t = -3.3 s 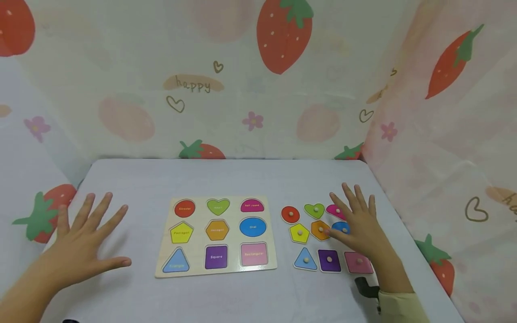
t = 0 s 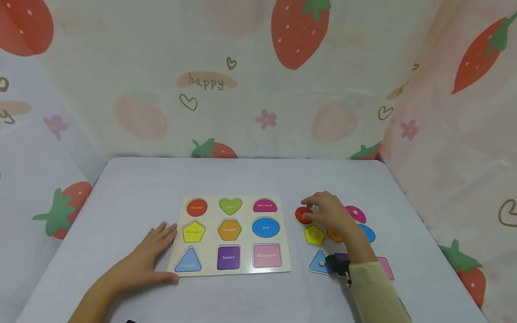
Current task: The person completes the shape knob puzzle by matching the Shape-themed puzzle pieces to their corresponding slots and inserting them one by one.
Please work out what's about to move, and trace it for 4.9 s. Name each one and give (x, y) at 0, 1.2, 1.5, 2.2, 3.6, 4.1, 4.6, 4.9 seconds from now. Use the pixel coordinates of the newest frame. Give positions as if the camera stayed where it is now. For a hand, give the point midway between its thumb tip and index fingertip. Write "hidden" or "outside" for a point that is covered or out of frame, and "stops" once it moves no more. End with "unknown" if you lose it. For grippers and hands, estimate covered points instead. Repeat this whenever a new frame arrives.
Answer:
red circle puzzle piece: (304, 215) (303, 215) (303, 211) (278, 209) (201, 204) (196, 206) stops
right hand: (295, 207) (296, 211) (295, 208) (274, 206) (203, 200) (199, 201) stops

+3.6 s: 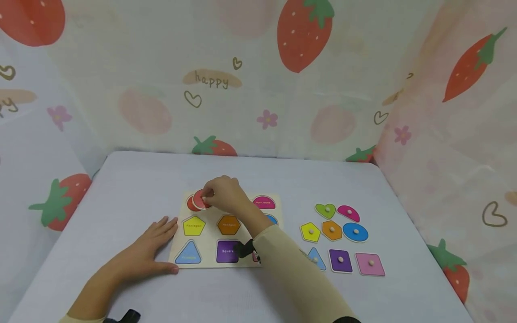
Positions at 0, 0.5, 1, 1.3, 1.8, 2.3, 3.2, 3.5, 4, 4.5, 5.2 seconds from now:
right hand: (204, 196) (199, 197) (197, 197) (197, 198) (197, 197) (204, 196) (236, 199) (247, 207) (265, 203) (286, 195) (311, 192)

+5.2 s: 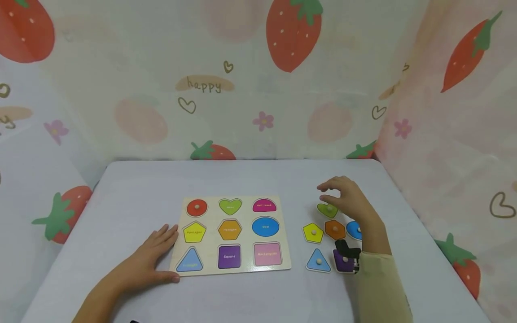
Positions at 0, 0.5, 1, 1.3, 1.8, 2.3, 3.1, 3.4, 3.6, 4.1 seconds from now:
green heart puzzle piece: (327, 210) (327, 210) (328, 210) (327, 210) (326, 208) (322, 195) (266, 196) (245, 197) (235, 201) (227, 203)
right hand: (311, 192) (317, 199) (319, 206) (319, 206) (319, 203) (316, 192) (265, 194) (245, 194) (236, 197) (227, 199)

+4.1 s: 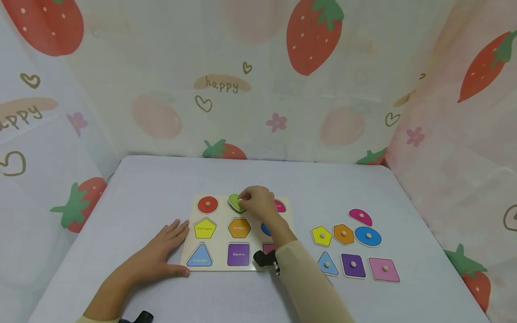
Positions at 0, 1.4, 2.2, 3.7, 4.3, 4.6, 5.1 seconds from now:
right hand: (238, 198) (239, 202) (244, 208) (331, 183) (351, 203) (350, 210) (349, 211)

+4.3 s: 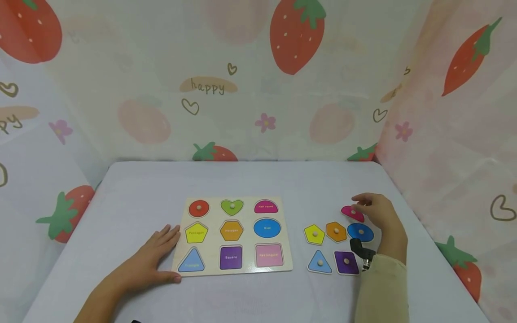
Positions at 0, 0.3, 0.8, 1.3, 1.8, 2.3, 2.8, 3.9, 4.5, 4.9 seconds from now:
magenta semicircle puzzle piece: (352, 213) (351, 212) (351, 212) (332, 195) (297, 191) (270, 200) (266, 205) stops
right hand: (342, 200) (342, 207) (342, 208) (323, 192) (291, 189) (266, 196) (262, 200) (260, 201) (261, 201) (264, 196)

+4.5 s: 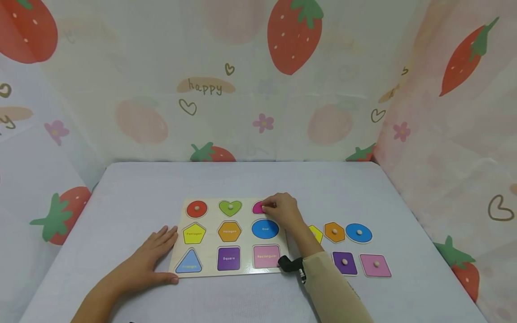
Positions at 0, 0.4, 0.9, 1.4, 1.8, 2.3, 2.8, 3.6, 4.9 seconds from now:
yellow pentagon puzzle piece: (316, 233) (316, 233) (316, 233) (316, 233) (311, 234) (311, 233) (306, 224) (272, 219) (193, 223)
right hand: (259, 202) (262, 196) (290, 207) (301, 225) (305, 230) (303, 229) (299, 220) (270, 215) (198, 218)

